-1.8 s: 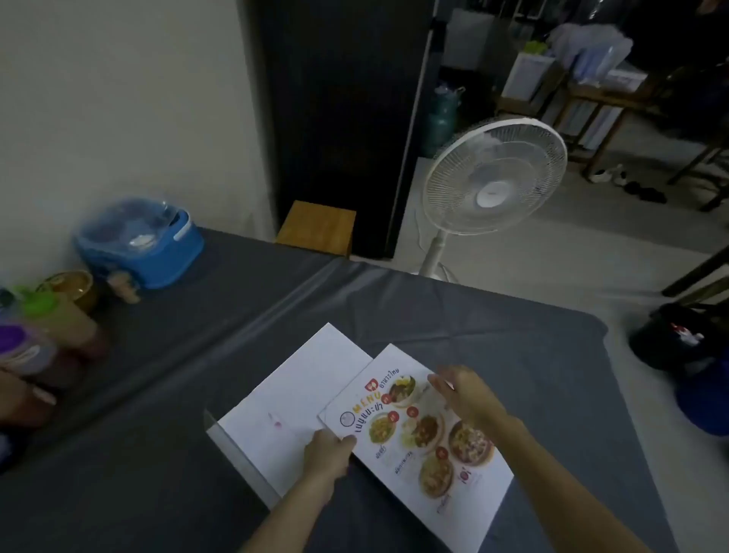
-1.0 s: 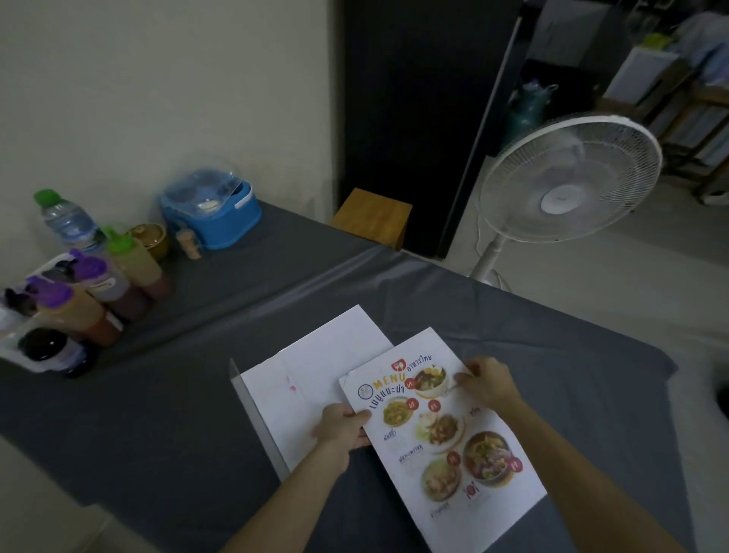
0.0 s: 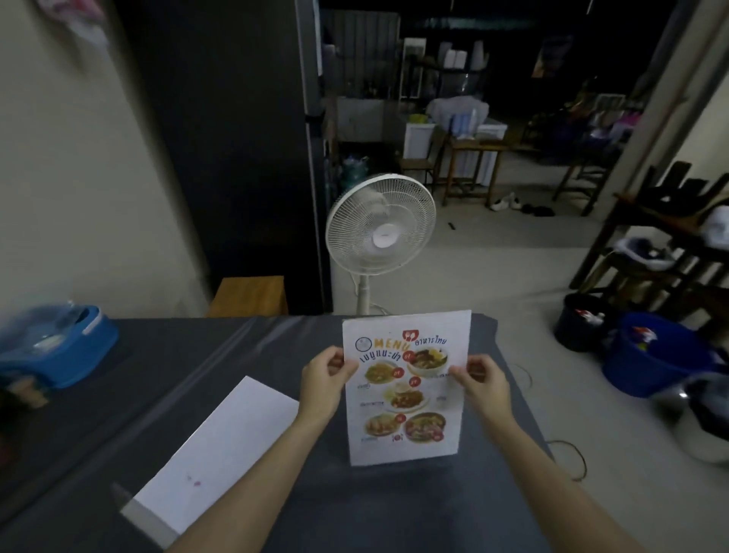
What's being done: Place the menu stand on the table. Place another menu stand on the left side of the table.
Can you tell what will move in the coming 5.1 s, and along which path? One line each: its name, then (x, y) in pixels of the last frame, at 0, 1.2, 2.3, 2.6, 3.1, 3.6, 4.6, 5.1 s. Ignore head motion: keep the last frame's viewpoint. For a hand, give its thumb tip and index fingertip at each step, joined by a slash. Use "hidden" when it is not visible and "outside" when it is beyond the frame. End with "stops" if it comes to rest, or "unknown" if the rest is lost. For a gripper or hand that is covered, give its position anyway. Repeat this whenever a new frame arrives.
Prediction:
Chinese food menu stand: (219, 459) (219, 459) (219, 459) (219, 459) (229, 465) (234, 465) (233, 474) (232, 447)
left hand: (355, 363)/(351, 366) (363, 392)/(360, 387) (222, 482)/(223, 449) (189, 467)/(184, 438) (184, 450)/(180, 426) (185, 446)/(195, 436) (206, 436)/(202, 439) (229, 428)/(231, 428)
right hand: (453, 370)/(461, 370) (456, 391)/(468, 389) (258, 500)/(281, 448) (240, 473)/(268, 427) (254, 460)/(279, 428) (270, 456)/(291, 443) (282, 439)/(284, 441) (276, 397)/(274, 401)

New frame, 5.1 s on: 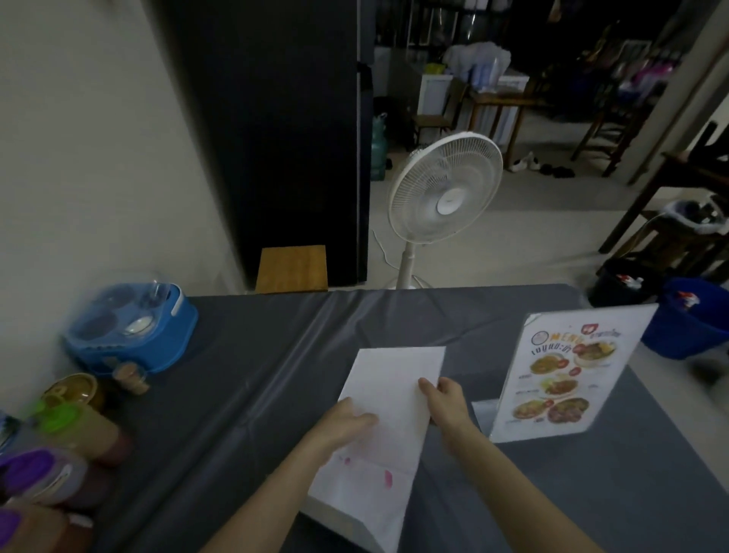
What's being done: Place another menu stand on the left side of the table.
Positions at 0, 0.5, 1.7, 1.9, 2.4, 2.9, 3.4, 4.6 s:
Chinese food menu stand: (380, 433) (384, 393) (409, 390) (419, 387) (426, 386) (420, 388) (397, 365) (235, 274)
left hand: (377, 415)/(370, 413) (389, 397)/(389, 397) (363, 392)/(365, 388) (365, 378)/(367, 378) (372, 373)/(376, 367) (365, 376)/(364, 373) (339, 349)/(341, 347) (180, 262)/(180, 260)
right hand: (420, 382)/(417, 385) (418, 353)/(399, 369) (468, 351)/(463, 345) (478, 349)/(471, 343) (487, 352)/(478, 347) (484, 356)/(482, 352) (460, 327)/(457, 322) (278, 247)/(280, 247)

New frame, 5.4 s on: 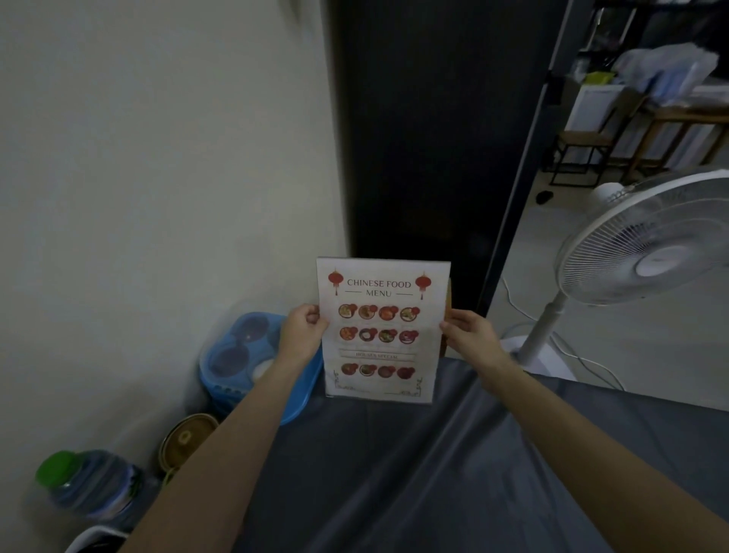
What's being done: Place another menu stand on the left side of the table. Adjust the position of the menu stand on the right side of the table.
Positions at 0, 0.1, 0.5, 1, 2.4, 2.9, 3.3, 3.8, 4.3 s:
left hand: (323, 319)/(324, 314) (321, 325)/(318, 320) (377, 406)/(379, 399) outside/(471, 510) outside outside outside outside outside
right hand: (444, 322)/(449, 310) (447, 329)/(455, 318) (484, 411)/(484, 392) outside/(541, 529) outside outside outside outside outside

